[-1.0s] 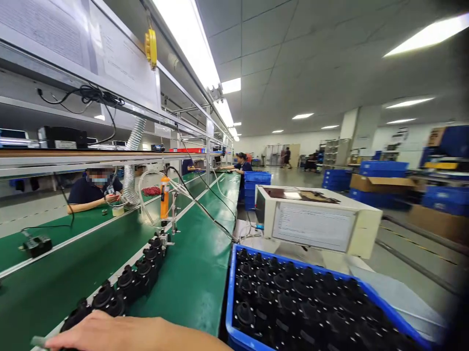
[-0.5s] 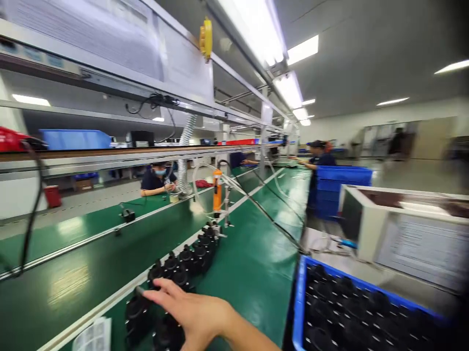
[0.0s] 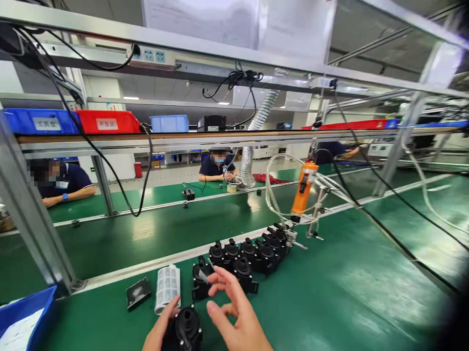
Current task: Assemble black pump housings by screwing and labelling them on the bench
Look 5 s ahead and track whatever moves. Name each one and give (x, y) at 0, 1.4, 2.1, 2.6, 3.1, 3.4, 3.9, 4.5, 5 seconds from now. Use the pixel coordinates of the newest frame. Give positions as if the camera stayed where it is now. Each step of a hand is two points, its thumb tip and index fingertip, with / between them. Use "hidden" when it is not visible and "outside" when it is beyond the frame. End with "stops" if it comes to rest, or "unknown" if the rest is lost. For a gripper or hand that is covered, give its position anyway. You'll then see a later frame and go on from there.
black pump housing: (185, 330) (173, 324) (178, 330) (155, 321) (134, 313) (112, 344) stops
black pump housing: (202, 279) (202, 279) (202, 279) (202, 277) (191, 301) (186, 314) (183, 312) (184, 328) (179, 324)
small grey label sticker: (204, 278) (181, 342) hidden hidden hidden hidden hidden hidden hidden
small grey label sticker: (211, 263) hidden (184, 285) (207, 243) (189, 260) (184, 268) (191, 266) (187, 274) (194, 300)
left hand: (185, 327)/(182, 291) (172, 321)/(170, 292) (183, 342)/(181, 296) unknown
right hand: (208, 303)/(211, 271) (184, 338)/(185, 302) (201, 340)/(187, 287) (198, 286)/(207, 245) (209, 312)/(192, 264) (206, 312)/(187, 272) (193, 335)/(190, 273) (200, 337)/(191, 278) (197, 295)/(200, 307)

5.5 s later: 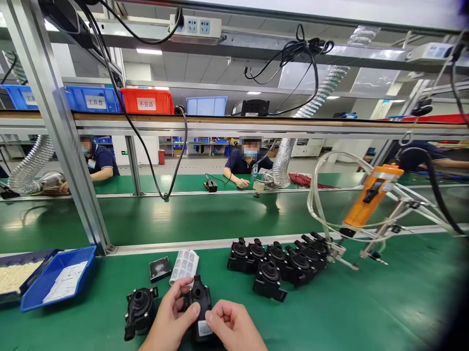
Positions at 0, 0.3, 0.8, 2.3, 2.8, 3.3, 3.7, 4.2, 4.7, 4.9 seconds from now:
black pump housing: (199, 310) (197, 310) (198, 310) hidden hidden (117, 309) stops
curled white label sheet: (184, 266) (184, 266) (184, 266) hidden hidden (202, 306) (198, 313) stops
small grey label sticker: hidden hidden hidden hidden hidden hidden hidden hidden (207, 291) (203, 272)
right hand: (205, 311)/(216, 329) (203, 313)/(213, 331) (209, 330)/(208, 285) unknown

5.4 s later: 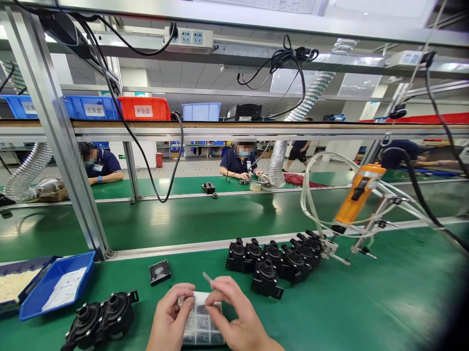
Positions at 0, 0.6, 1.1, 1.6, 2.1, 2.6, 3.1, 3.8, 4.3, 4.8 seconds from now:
black pump housing: (265, 278) (267, 278) (199, 325) (196, 304) (195, 302) (196, 302) (196, 302) (199, 306) (167, 310) (132, 303)
black pump housing: (235, 255) (235, 255) (228, 268) (229, 265) (229, 265) (229, 265) (229, 265) (229, 265) (228, 266) (217, 290)
black pump housing: (253, 254) (253, 254) (223, 247) stops
curled white label sheet: (201, 319) (196, 292) (183, 271) stops
small grey label sticker: (207, 278) (274, 239) (227, 246) (205, 318) (199, 322) (199, 320) (198, 320) hidden hidden hidden
small grey label sticker: hidden (257, 236) (217, 257) (209, 273) (206, 275) (207, 272) (206, 275) (205, 266) (239, 237) (220, 248)
left hand: (193, 298)/(195, 300) (194, 312)/(216, 304) (206, 320)/(204, 278) (194, 306)/(187, 266) (194, 303)/(189, 266) (194, 304)/(190, 267) (194, 302)/(190, 267) (198, 319)/(194, 271) (175, 326)/(202, 276) (176, 340)/(186, 261)
right hand: (214, 303)/(211, 280) (257, 269)/(259, 239) (240, 315)/(219, 267) (210, 304)/(212, 278) (202, 307)/(208, 278) (202, 305)/(209, 277) (206, 312)/(206, 282) (204, 334)/(206, 268) (233, 263)/(240, 238) (219, 292)/(221, 254)

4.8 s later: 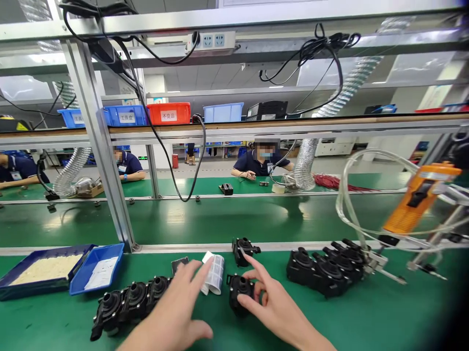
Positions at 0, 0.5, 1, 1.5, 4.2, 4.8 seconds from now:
black pump housing: (241, 293) (219, 312) (219, 308) (218, 307) hidden (178, 294)
black pump housing: (243, 251) (243, 251) (243, 251) (243, 251) (241, 296) (226, 313)
small grey label sticker: (243, 252) (236, 302) (225, 322) (223, 323) hidden hidden
left hand: (201, 337)/(209, 261) (222, 312)/(209, 269) (219, 300)/(209, 269) (219, 299)/(209, 269) unknown
right hand: (243, 296)/(243, 258) (239, 296)/(241, 308) (227, 304)/(234, 325) (223, 309)/(229, 330) (246, 300)/(247, 261) (241, 349)/(231, 277)

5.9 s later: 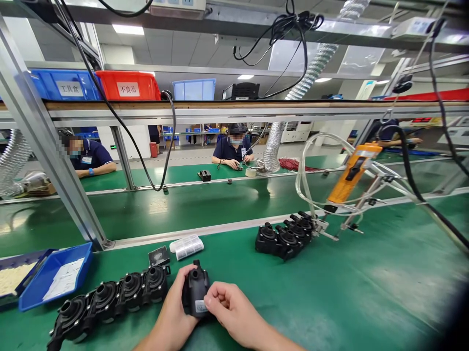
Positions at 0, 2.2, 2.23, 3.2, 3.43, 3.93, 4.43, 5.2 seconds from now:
black pump housing: (73, 319) (283, 286) (280, 288) outside hidden hidden outside outside
black pump housing: (105, 301) (288, 319) (284, 319) hidden hidden hidden hidden hidden
black pump housing: (131, 292) (274, 345) (272, 343) hidden hidden hidden hidden hidden
black pump housing: (155, 283) outside outside hidden hidden hidden hidden hidden
left hand: (205, 307)/(197, 270) (275, 266)/(271, 258) (274, 264)/(270, 258) unknown

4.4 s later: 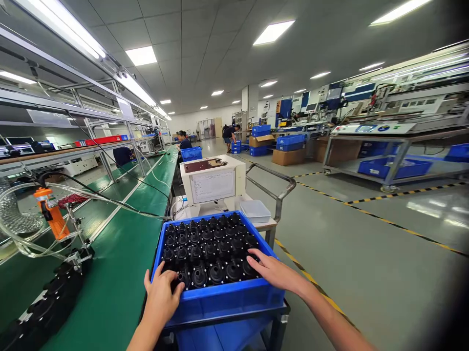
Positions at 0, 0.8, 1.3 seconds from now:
black pump housing: (180, 280) (166, 281) hidden
black pump housing: (249, 267) (232, 270) hidden
left hand: (180, 281)/(182, 278) (138, 300)/(142, 288) unknown
right hand: (248, 256)/(246, 252) (255, 238)/(249, 249) outside

